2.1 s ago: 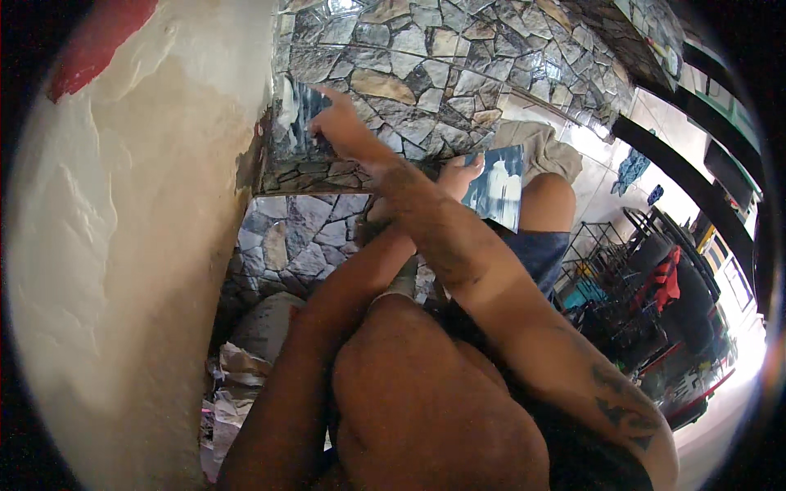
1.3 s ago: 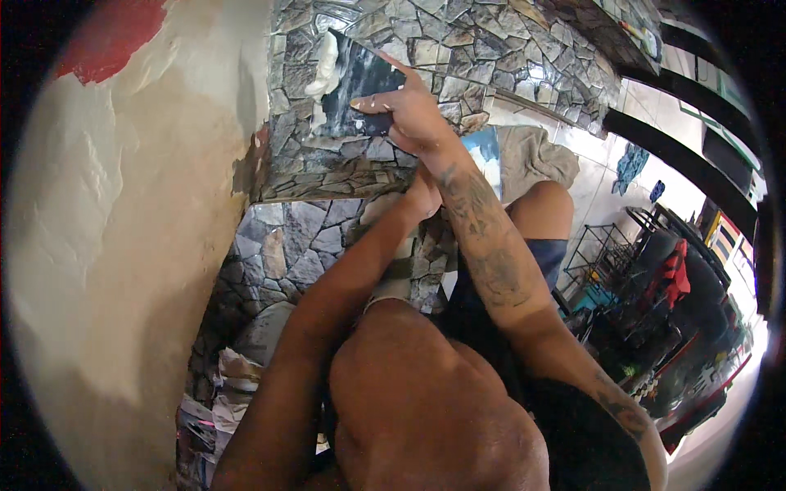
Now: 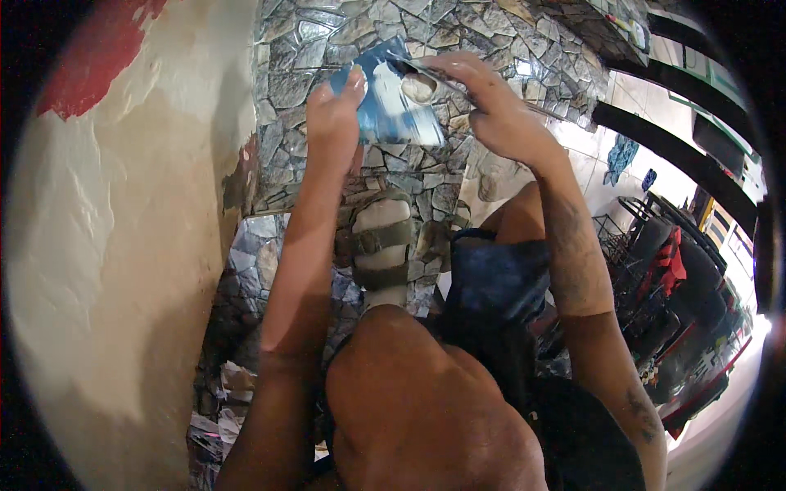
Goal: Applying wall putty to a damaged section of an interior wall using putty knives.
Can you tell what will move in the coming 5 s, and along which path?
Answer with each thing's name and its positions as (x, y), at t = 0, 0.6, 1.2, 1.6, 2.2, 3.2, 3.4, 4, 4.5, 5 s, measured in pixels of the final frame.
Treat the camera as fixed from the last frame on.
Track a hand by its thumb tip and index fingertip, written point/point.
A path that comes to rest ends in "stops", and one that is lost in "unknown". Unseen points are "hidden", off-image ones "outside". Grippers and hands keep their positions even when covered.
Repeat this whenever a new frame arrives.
dark steel putty scraper: (445, 83) (456, 132) (277, 151) (276, 147) (530, 78) (463, 133) (483, 116) (414, 137) (400, 99) (281, 165)
blue steel putty scraper: (387, 101) (383, 108) (479, 197) (479, 197) (412, 131) (399, 118) (361, 92) (359, 84) (439, 167) (477, 190)
left hand: (363, 71)/(362, 91) (364, 95)/(363, 107) (473, 172)/(477, 175) (470, 172)/(473, 175) (384, 117)/(392, 124) (360, 106)/(376, 98) (325, 92)/(338, 87) (333, 70)/(334, 97) (414, 140)/(399, 132) (469, 167)/(472, 177)
right hand: (484, 111)/(438, 68) (475, 161)/(408, 128) (284, 151)/(278, 132) (283, 156)/(269, 143) (536, 110)/(546, 48) (483, 147)/(453, 113) (505, 136)/(472, 101) (444, 154)/(396, 123) (428, 113)/(404, 66) (305, 169)/(284, 162)

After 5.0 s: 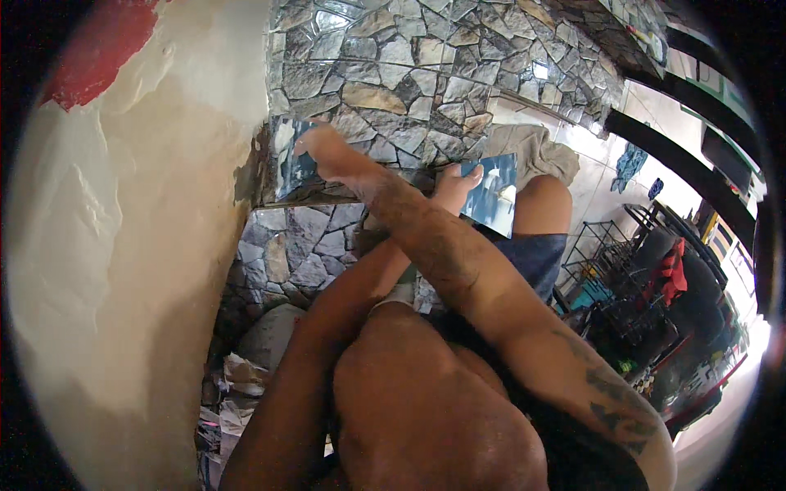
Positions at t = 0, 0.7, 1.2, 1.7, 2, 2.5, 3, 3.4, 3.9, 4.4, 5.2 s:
dark steel putty scraper: (292, 156) (287, 161) (420, 58) (324, 158) (320, 158) (300, 172) (284, 189) (320, 152) (608, 72) (496, 117) (414, 104)
blue steel putty scraper: (490, 193) (490, 193) (482, 184) (485, 185) (486, 184) (484, 186) (484, 184) (480, 175) (439, 53) (445, 84) (377, 89)
left hand: (483, 169)/(485, 179) (483, 168)/(486, 175) (477, 158)/(481, 165) (476, 165)/(474, 169) (474, 165)/(469, 167) (481, 164)/(483, 171) (477, 160)/(480, 167) (466, 163)/(461, 162) (402, 49)/(407, 38) (426, 79)/(430, 67) (368, 73)/(364, 95)
right hand: (316, 161)/(295, 153) (308, 163)/(289, 157) (439, 75)/(425, 47) (363, 166)/(339, 148) (346, 151)/(330, 140) (308, 169)/(306, 163) (291, 188)/(290, 183) (336, 159)/(325, 140) (608, 95)/(629, 72) (512, 163)/(495, 108) (442, 122)/(409, 85)

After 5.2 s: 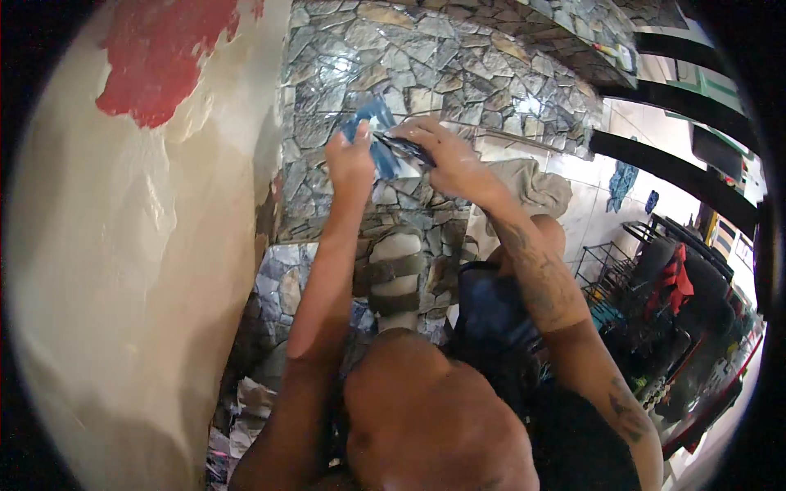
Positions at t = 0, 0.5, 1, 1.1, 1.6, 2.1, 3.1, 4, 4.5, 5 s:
dark steel putty scraper: (405, 149) (444, 145) (474, 142) (445, 141) (460, 143) (309, 146) (289, 137) (279, 134) (264, 136) (520, 112)
blue steel putty scraper: (375, 137) (367, 136) (370, 135) (373, 130) (367, 150) (480, 219) (480, 227) (475, 225) (475, 226) (448, 202)
left hand: (366, 124)/(364, 143) (344, 126)/(347, 130) (346, 128)/(348, 130) (352, 123)/(353, 125) (355, 150)/(346, 145) (456, 226)/(461, 221) (464, 216)/(460, 230) (469, 207)/(475, 215) (467, 205)/(473, 211) (433, 177)/(435, 168)
right hand: (430, 163)/(401, 133) (462, 171)/(433, 131) (479, 164)/(458, 127) (467, 167)/(439, 127) (465, 176)/(435, 124) (324, 155)/(311, 157) (282, 134)/(282, 119) (277, 139)/(280, 114) (264, 150)/(271, 115) (555, 182)/(542, 157)

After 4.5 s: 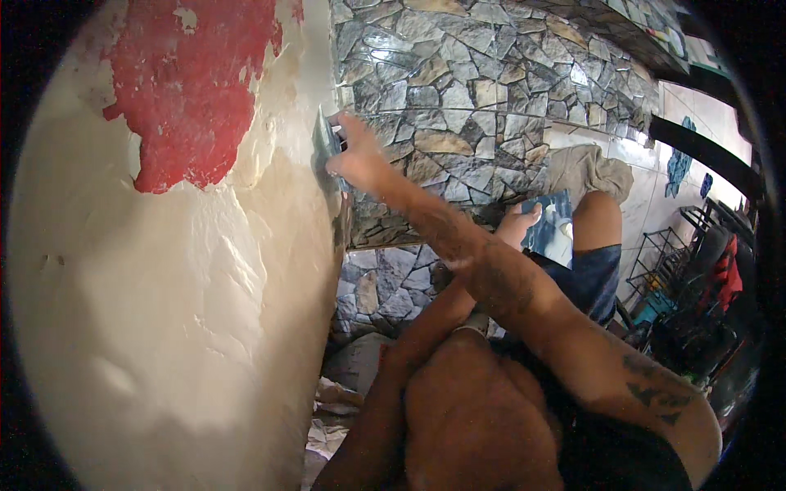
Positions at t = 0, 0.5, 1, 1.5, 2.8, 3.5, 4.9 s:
dark steel putty scraper: (329, 145) (614, 149) (600, 172) (573, 113) (345, 131) (338, 138) (604, 137)
blue steel putty scraper: (548, 227) (523, 205) (531, 134) (517, 185) (541, 203) (533, 212) (488, 128)
left hand: (540, 206)/(546, 211) (509, 180)/(509, 169) (516, 126)/(504, 112) (508, 192)/(494, 173) (521, 228)/(516, 218) (524, 223)/(517, 215) (462, 131)/(443, 115)
right hand: (332, 161)/(333, 122) (639, 222)/(632, 199) (597, 197)/(611, 149) (573, 134)/(571, 92) (346, 125)/(354, 107) (342, 147)/(345, 113) (601, 169)/(619, 121)

